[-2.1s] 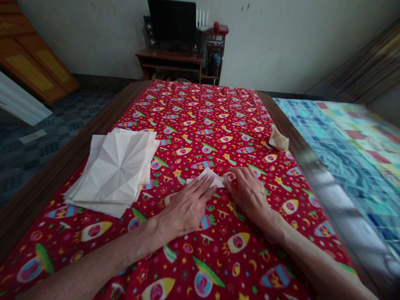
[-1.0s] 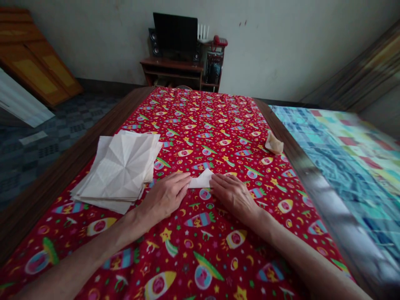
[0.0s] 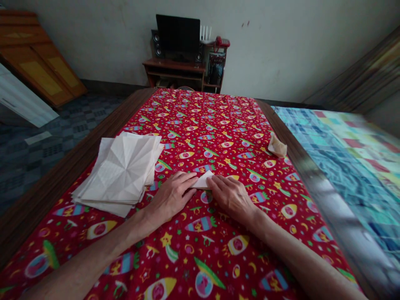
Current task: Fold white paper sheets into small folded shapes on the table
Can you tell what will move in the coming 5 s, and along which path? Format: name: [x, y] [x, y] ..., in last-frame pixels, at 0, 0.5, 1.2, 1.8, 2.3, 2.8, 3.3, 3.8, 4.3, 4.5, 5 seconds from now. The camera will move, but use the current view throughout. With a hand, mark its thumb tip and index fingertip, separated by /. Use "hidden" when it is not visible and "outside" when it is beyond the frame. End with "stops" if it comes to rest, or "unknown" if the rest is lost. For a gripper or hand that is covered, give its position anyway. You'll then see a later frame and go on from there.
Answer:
white paper origami boat: [205, 181] [202, 171] [210, 181] [209, 185] [209, 188] stops
left hand: [195, 188]/[201, 177] [205, 180]/[195, 157] [202, 178]/[210, 171] [205, 177]/[208, 177] [202, 183]/[212, 176] [201, 185]/[213, 176] [202, 192]/[209, 188] [202, 198]/[205, 199] [203, 191]/[204, 192] [202, 189]/[201, 190] [201, 183]/[197, 186]
right hand: [214, 189]/[208, 183] [211, 181]/[210, 184] [214, 177]/[214, 174] [214, 175]/[216, 177] [218, 185]/[212, 182] [217, 188]/[212, 181] [218, 191]/[213, 186] [218, 201]/[210, 194] [216, 197]/[211, 196] [217, 193]/[215, 195] [218, 187]/[221, 194]

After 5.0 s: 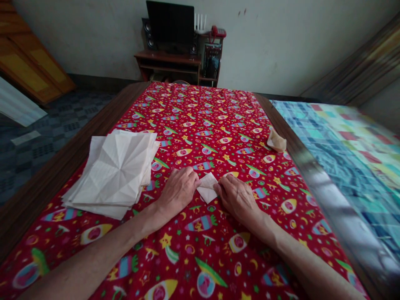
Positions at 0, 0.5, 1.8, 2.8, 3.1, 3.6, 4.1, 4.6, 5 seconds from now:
white paper origami boat: [208, 187] [208, 187] [208, 187] [208, 179] [211, 178] [204, 184] stops
left hand: [200, 181]/[196, 184] [201, 181]/[198, 179] [194, 198]/[202, 184] [205, 172]/[206, 173] [205, 179]/[203, 161] [199, 183]/[199, 177] [191, 201]/[204, 201] [190, 207]/[204, 209] [195, 197]/[204, 190]
right hand: [217, 184]/[221, 191] [217, 184]/[222, 190] [219, 218]/[214, 192] [213, 178]/[208, 173] [221, 169]/[219, 169] [215, 184]/[213, 187] [217, 195]/[210, 189] stops

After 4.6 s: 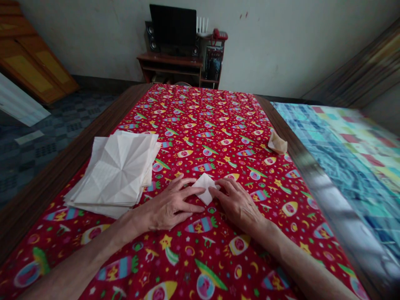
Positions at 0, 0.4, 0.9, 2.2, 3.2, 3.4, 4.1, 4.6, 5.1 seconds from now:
white paper origami boat: [205, 187] [206, 188] [205, 183] [207, 180] [204, 184] [202, 183] [200, 183] [201, 180] [202, 177]
left hand: [191, 209]/[205, 211] [195, 199]/[205, 192] [197, 192]/[199, 192] [198, 200]/[212, 185] [189, 193]/[196, 187] [193, 185]/[197, 185] [196, 188]/[198, 184] [200, 188]/[197, 182] [201, 182]/[207, 167]
right hand: [219, 197]/[209, 189] [218, 198]/[210, 191] [215, 191]/[212, 192] [214, 183]/[217, 188] [215, 196]/[208, 189] [208, 188]/[208, 188] [209, 187]/[208, 186] [210, 184]/[209, 185] [207, 183]/[206, 185]

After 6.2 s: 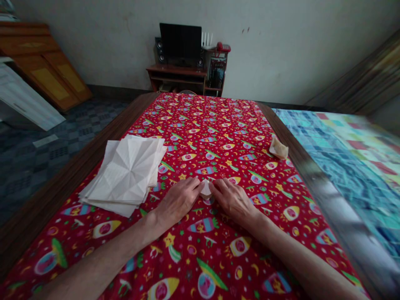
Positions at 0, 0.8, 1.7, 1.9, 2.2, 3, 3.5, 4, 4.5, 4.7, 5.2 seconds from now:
left hand: [200, 192]/[205, 188] [198, 197]/[203, 191] [201, 186]/[197, 190] [203, 187]/[196, 190] [200, 187]/[194, 190] [201, 185]/[201, 188] [201, 192]/[202, 194] [199, 186]/[196, 190] [204, 185]/[195, 188] [202, 187]/[193, 187] [202, 182]/[200, 182]
right hand: [216, 193]/[211, 188] [217, 196]/[209, 189] [211, 188]/[215, 191] [209, 187]/[215, 189] [211, 189]/[216, 191] [209, 194]/[213, 194] [214, 194]/[212, 197] [211, 189]/[214, 194] [207, 187]/[214, 192] [209, 189]/[215, 193] [212, 191]/[214, 196]

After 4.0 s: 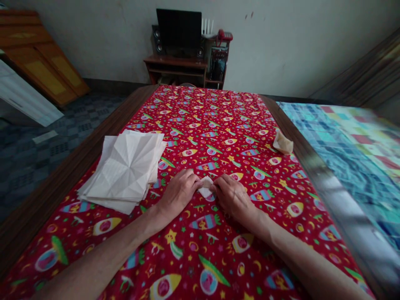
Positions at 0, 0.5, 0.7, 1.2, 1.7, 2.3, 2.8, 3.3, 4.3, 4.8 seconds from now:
white paper origami boat: [206, 187] [205, 187] [205, 187] [206, 186] [208, 191] [212, 185] [208, 180] [214, 182] [209, 182] [209, 183]
left hand: [200, 183]/[197, 186] [206, 181]/[196, 184] [203, 183]/[194, 184] [204, 179]/[201, 179] [210, 181]/[208, 184] [204, 176]/[205, 179] [190, 174]/[190, 178] [205, 196]/[220, 186] [194, 199]/[202, 185] [200, 181]/[202, 176]
right hand: [212, 185]/[215, 190] [208, 184]/[215, 189] [211, 185]/[216, 189] [214, 188]/[215, 193] [212, 187]/[213, 183] [221, 177]/[220, 185] [227, 176]/[228, 182] [225, 178]/[228, 184] [223, 207]/[215, 188] [222, 184]/[219, 176]

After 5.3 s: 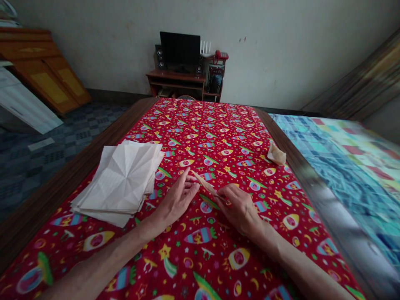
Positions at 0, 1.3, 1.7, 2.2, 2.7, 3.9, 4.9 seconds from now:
white paper origami boat: [207, 186] [208, 203] [208, 202] [207, 206] [284, 153] [279, 154] [273, 147]
left hand: [197, 184]/[192, 166] [207, 198]/[209, 184] [209, 192]/[210, 185] [213, 193]/[209, 183] [205, 192]/[208, 188] unknown
right hand: [217, 197]/[218, 201] [214, 198]/[214, 203] [216, 197]/[214, 194] [213, 207]/[208, 210] [284, 154]/[282, 155] [281, 153]/[279, 154] [270, 158]/[269, 161]

